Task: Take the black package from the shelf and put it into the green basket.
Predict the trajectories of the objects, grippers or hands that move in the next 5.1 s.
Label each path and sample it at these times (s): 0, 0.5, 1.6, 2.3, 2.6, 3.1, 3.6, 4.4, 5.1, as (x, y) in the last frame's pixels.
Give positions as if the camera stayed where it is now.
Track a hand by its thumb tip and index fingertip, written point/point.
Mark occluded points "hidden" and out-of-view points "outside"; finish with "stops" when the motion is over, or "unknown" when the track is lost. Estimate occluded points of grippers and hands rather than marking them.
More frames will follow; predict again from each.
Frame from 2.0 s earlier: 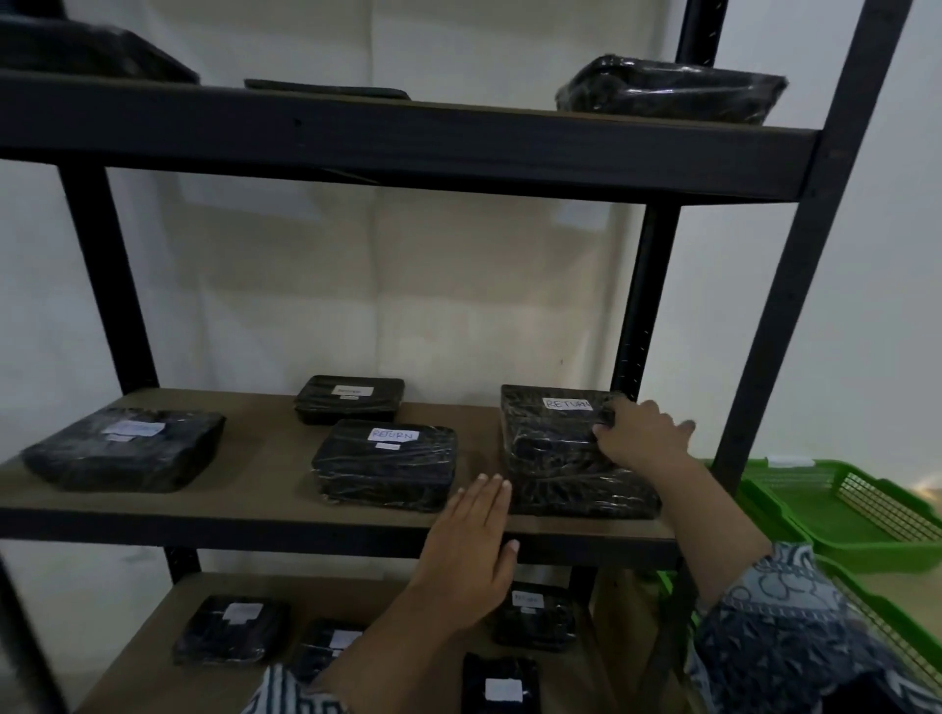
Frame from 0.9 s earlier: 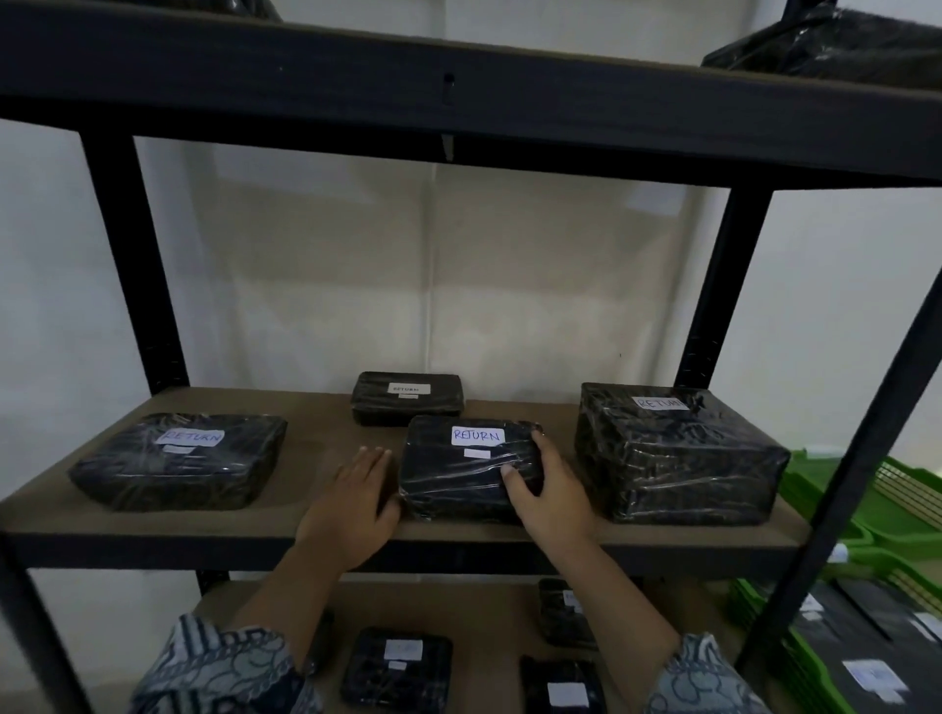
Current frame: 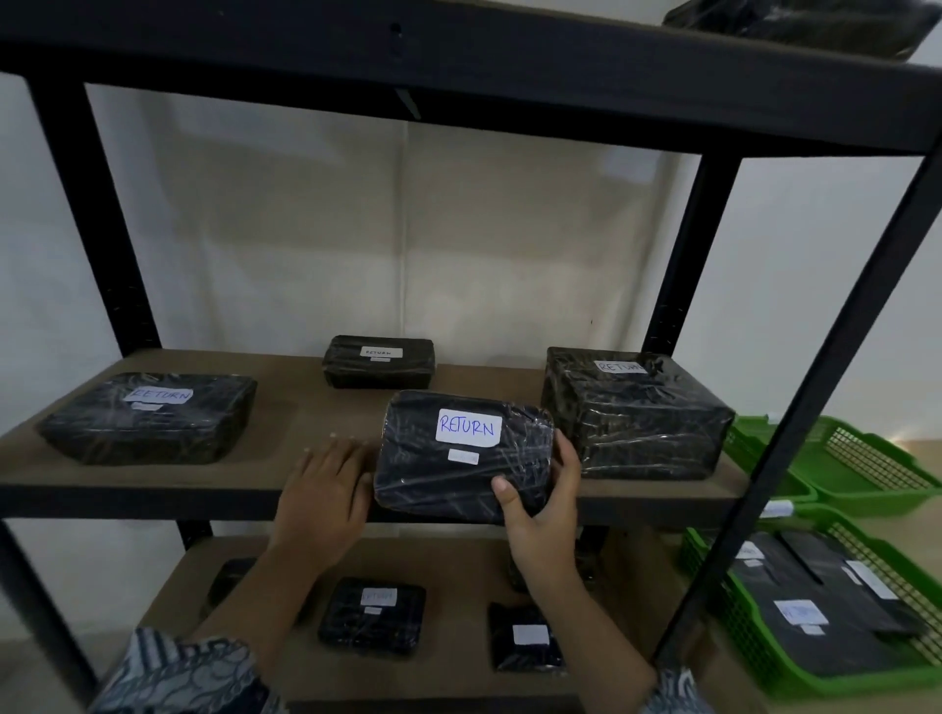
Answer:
black plastic-wrapped package with RETURN label: (465, 456) (647, 579) (896, 526) (723, 452) (676, 456) (653, 450) (682, 455) stops
left hand: (365, 471)/(365, 455) (490, 595)/(464, 540) (798, 550)/(776, 502) (690, 505)/(662, 488) (684, 493)/(647, 484) (682, 495)/(648, 484) (732, 481)/(688, 464) (836, 643)/(773, 565) (520, 542)/(475, 484)
right hand: (499, 477)/(554, 430) (680, 597)/(727, 541) (931, 544)/outside (746, 452)/(756, 438) (700, 455)/(707, 448) (678, 445)/(689, 456) (735, 461)/(727, 445) (827, 596)/(781, 544) (538, 513)/(523, 454)

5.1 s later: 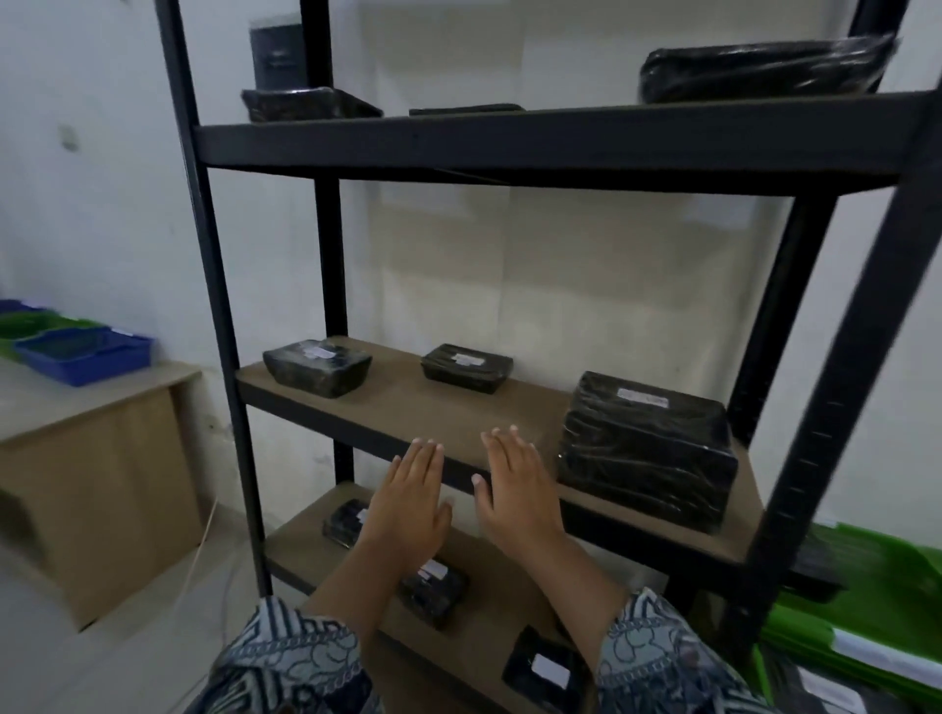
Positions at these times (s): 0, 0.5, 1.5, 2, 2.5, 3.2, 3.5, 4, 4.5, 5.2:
flat black package with RETURN label: (467, 367) (467, 367) (472, 365) (468, 370) (484, 397) (626, 588) outside outside (897, 606) (802, 598)
left hand: (455, 485)/(440, 434) (426, 409)/(428, 384) (412, 416)/(414, 408) (411, 416)/(413, 408) (403, 413)/(417, 408) (515, 618)/(522, 578) outside/(676, 684) outside/(869, 683) (836, 646)/(816, 604) (781, 593)/(733, 568)
right hand: (475, 468)/(486, 426) (464, 398)/(477, 374) (467, 369)/(511, 353) (465, 374)/(495, 354) (486, 404)/(523, 391) (661, 636)/(725, 615) outside outside outside (855, 602)/(864, 594)

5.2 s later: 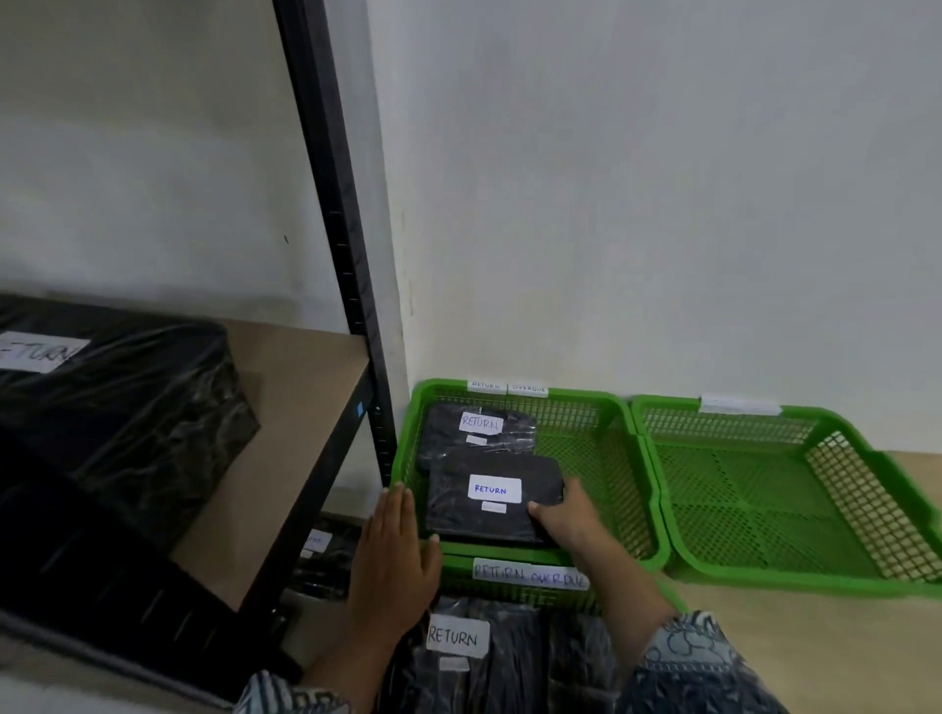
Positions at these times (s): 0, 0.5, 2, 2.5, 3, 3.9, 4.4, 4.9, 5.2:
flat black package with RETURN label: (495, 498) (473, 496) (472, 498) (470, 506) stops
left hand: (432, 531)/(402, 499) (432, 532)/(402, 494) (435, 526)/(408, 483) (435, 640)/(423, 550) outside outside outside outside outside
right hand: (526, 505)/(547, 483) (504, 504)/(521, 482) (510, 499)/(541, 479) (475, 593)/(516, 521) outside outside outside outside outside

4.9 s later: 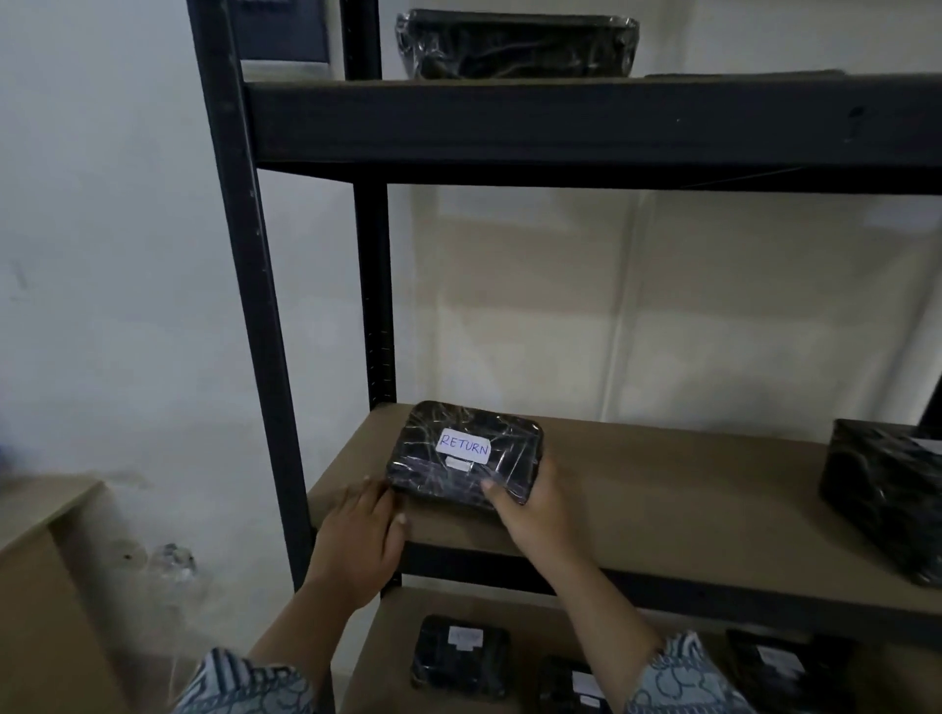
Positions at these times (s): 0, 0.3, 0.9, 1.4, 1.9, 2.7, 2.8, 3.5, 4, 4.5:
black plastic-wrapped package with RETURN label: (465, 456) (468, 463) (563, 519) (882, 662) outside outside outside outside outside outside
left hand: (401, 510)/(397, 496) (395, 512)/(394, 502) (441, 566)/(417, 522) outside/(723, 654) outside outside outside outside outside/(937, 604) outside
right hand: (474, 478)/(513, 451) (489, 493)/(537, 436) (615, 561)/(660, 497) outside outside outside outside outside outside outside

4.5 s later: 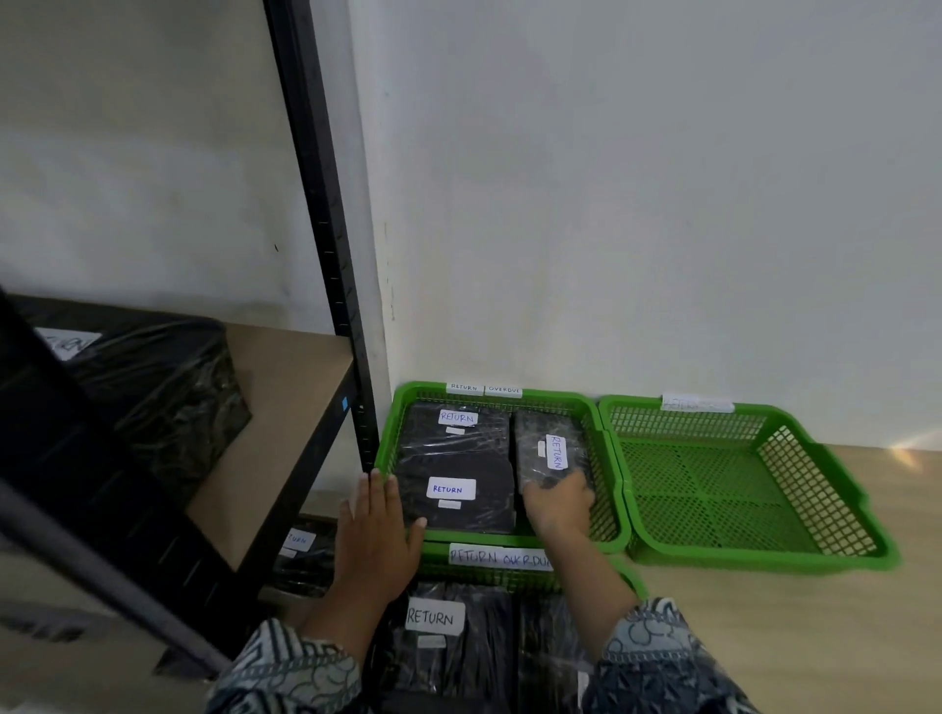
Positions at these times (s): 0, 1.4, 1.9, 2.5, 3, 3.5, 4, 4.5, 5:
black plastic-wrapped package with RETURN label: (302, 555) (302, 555) (302, 555) (302, 555) (302, 555) (302, 555) (302, 555) (297, 552) (307, 532)
left hand: (422, 512)/(384, 485) outside outside outside/(73, 713) (155, 660)/(171, 630) (145, 671)/(177, 631) (144, 671)/(174, 620) stops
right hand: (530, 482)/(575, 474) outside outside outside/(177, 654) (182, 670)/(257, 624) (209, 670)/(244, 647) (212, 667)/(258, 628) (270, 579)/(322, 564) (271, 575)/(327, 561)

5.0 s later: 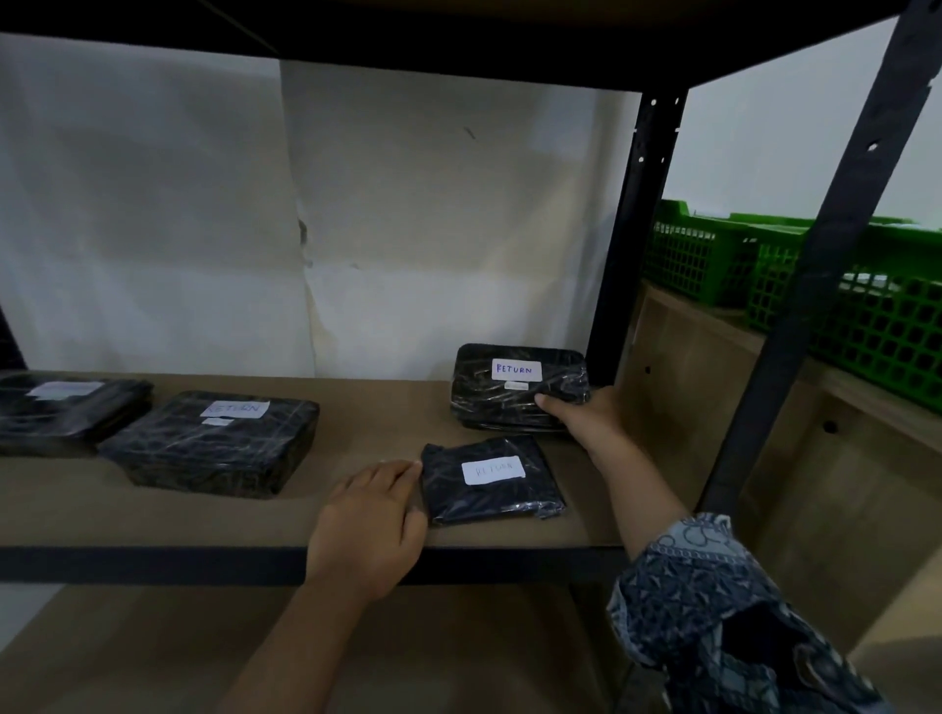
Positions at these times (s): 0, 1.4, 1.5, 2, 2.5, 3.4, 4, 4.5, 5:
black plastic-wrapped package with RETURN label: (520, 387) outside outside outside outside (858, 272) (860, 262) (894, 244) (894, 244)
left hand: (417, 501)/(414, 470) (883, 165)/(746, 162) outside/(902, 129) outside outside (932, 239)/(878, 225) outside/(882, 214) outside outside
right hand: (529, 395)/(575, 394) outside outside outside outside (916, 241)/(921, 253) (923, 230)/(937, 250) outside outside

